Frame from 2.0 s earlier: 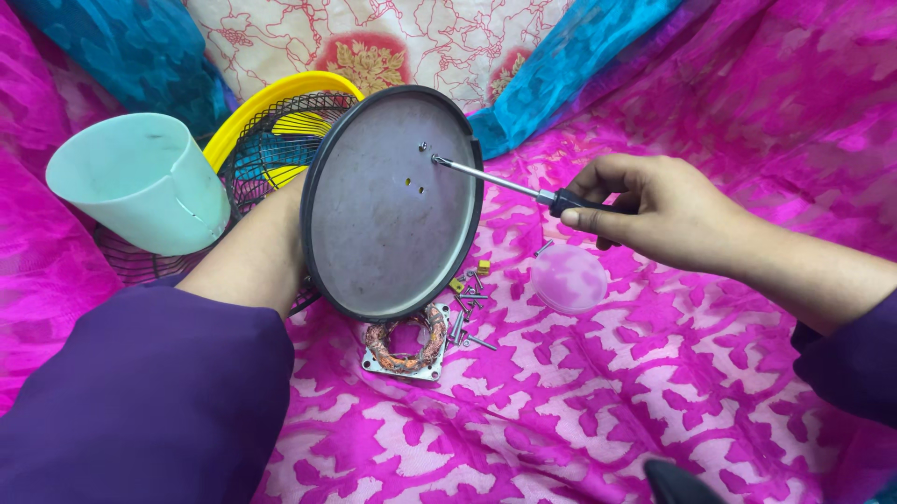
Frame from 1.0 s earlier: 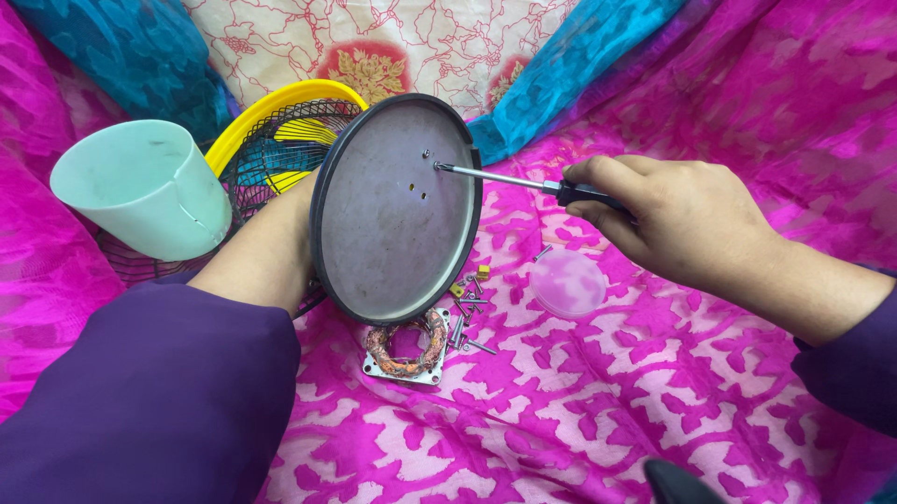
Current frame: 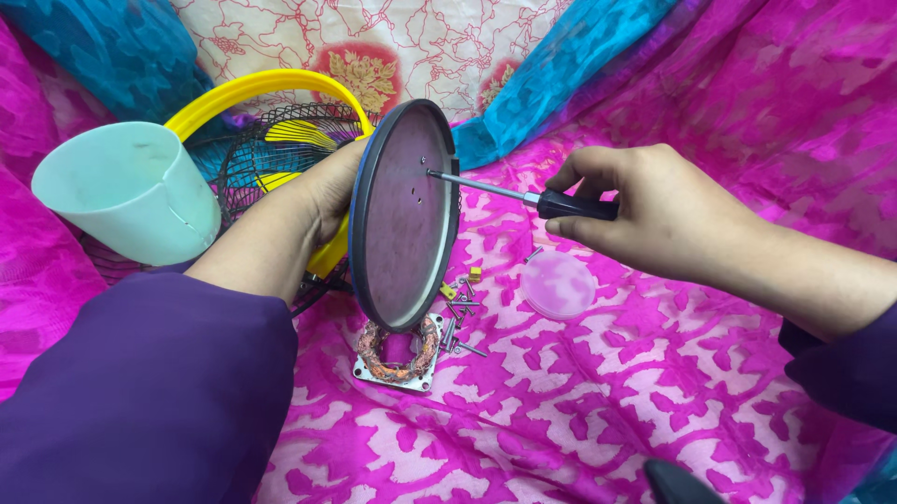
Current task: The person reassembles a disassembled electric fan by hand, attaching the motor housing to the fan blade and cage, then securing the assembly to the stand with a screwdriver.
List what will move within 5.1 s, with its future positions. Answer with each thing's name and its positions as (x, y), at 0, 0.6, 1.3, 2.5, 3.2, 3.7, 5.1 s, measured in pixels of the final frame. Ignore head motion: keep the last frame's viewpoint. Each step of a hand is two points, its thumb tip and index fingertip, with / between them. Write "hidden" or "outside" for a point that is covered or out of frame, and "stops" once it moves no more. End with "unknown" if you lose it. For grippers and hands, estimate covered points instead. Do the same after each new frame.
black-handled screwdriver: (547, 203) (552, 200) (554, 217) hidden hidden (598, 248) (598, 248)
fan stand with blue base and yellow arm: (392, 213) (393, 217) (392, 212) (486, 209) (516, 171) (512, 161) (528, 195)
left hand: (410, 125)/(439, 160) (415, 134)/(437, 165) (397, 122)/(434, 157) (499, 170)/(478, 169) (523, 138)/(507, 126) (516, 166)/(508, 156) (510, 281)/(523, 227)
right hand: (551, 229)/(556, 196) (548, 221)/(560, 204) (553, 220)/(552, 223) (546, 203)/(505, 202) (594, 159)/(543, 156) (573, 168)/(539, 170) (559, 199)/(584, 187)

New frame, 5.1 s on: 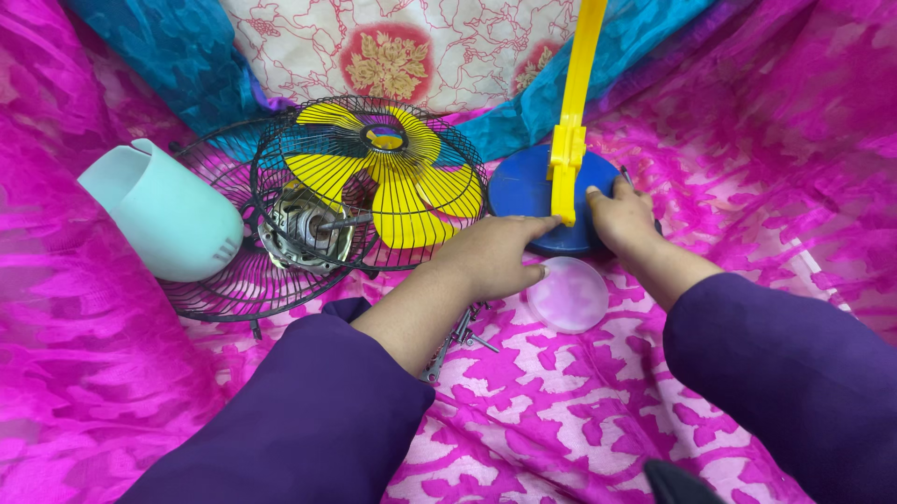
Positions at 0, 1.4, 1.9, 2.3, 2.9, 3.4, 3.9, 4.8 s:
fan stand with blue base and yellow arm: (561, 182) (550, 197) stops
black wire front fan grille: (370, 175) (370, 175) (370, 175) (367, 203) (354, 192) (346, 193) (344, 178) (350, 175)
bunch of screws and yellow clips: (464, 333) (464, 333) (464, 333) (464, 333) (474, 332) hidden hidden (567, 307)
left hand: (541, 275)/(557, 218) (505, 283)/(510, 270) (495, 273)/(502, 249) (433, 261)/(444, 190) (421, 238)/(420, 165) (426, 239)/(420, 170) stops
right hand: (594, 188)/(620, 176) (544, 312)/(547, 275) (511, 328)/(520, 274) (509, 335)/(516, 282) (488, 317)/(495, 261) (512, 309)/(512, 295) (527, 310)/(528, 295) (573, 267)/(588, 258)

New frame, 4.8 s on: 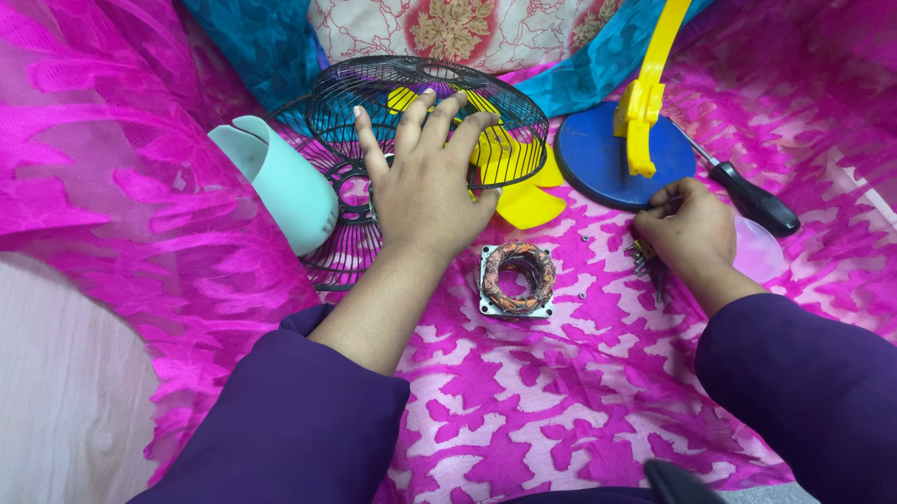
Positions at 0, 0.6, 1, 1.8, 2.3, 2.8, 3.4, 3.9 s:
black wire front fan grille: (428, 122) (425, 120) (424, 120) (417, 119) (417, 120) (417, 112) (417, 102) (423, 115)
yellow fan blade: (498, 154) (498, 154) (498, 154) (498, 154) (498, 154) (492, 159) (608, 174) (758, 130)
bunch of screws and yellow clips: (648, 260) (636, 244) (656, 258) stops
left hand: (488, 193)/(489, 120) (487, 191)/(488, 121) (488, 192)/(487, 119) (478, 190)/(481, 118) (476, 192)/(480, 121) (483, 176)/(467, 94) (467, 161)/(446, 75) (468, 187)/(459, 93)
right hand: (640, 221)/(657, 210) (624, 245)/(626, 223) (575, 289)/(579, 269) (607, 240)/(609, 225) (595, 245)/(594, 232) (549, 192)/(533, 189) (733, 170)/(727, 142) (849, 183)/(854, 156)

